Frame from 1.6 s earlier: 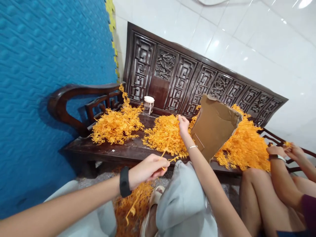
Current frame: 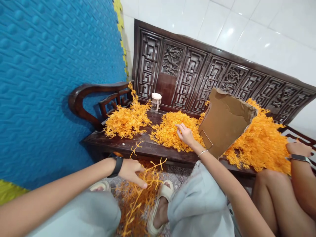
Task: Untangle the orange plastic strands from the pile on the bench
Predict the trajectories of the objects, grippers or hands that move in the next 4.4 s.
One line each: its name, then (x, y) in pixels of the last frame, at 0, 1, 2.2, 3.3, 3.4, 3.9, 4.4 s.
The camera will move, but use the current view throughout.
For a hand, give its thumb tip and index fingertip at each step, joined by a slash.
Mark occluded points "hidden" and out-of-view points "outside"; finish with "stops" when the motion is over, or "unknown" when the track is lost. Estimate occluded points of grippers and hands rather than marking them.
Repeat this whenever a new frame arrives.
bare orange plastic stem: (141, 184) (132, 190) hidden hidden hidden hidden hidden
leafy orange plastic sprig: hidden hidden hidden hidden hidden (129, 102) (138, 100)
left hand: (145, 186)/(140, 180) (137, 188)/(131, 188) (131, 190)/(135, 180) unknown
right hand: (178, 129)/(174, 126) (173, 133)/(172, 135) (166, 136)/(166, 137) (132, 115)/(131, 116) (134, 110)/(134, 111) (128, 88)/(130, 84) (137, 78)/(139, 76)

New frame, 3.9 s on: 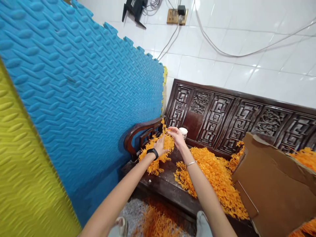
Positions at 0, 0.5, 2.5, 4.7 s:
leafy orange plastic sprig: (166, 141) (172, 139) (174, 131) (206, 200)
left hand: (168, 147)/(168, 140) (169, 136)/(167, 132) (169, 135)/(168, 133) unknown
right hand: (169, 132)/(169, 128) (176, 124)/(178, 122) (188, 119)/(188, 115) (251, 137)/(232, 133)

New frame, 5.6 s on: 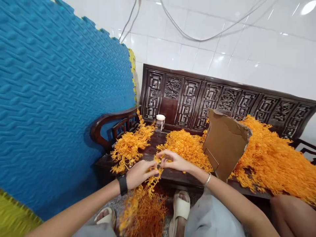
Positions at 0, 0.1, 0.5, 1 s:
leafy orange plastic sprig: (147, 183) (148, 186) (150, 194) (147, 191)
left hand: (159, 172)/(155, 176) (159, 176)/(156, 179) (157, 200)/(156, 202) (158, 206)/(157, 208)
right hand: (160, 166)/(157, 159) (159, 172)/(155, 162) (162, 199)/(163, 192) (163, 207)/(164, 197)

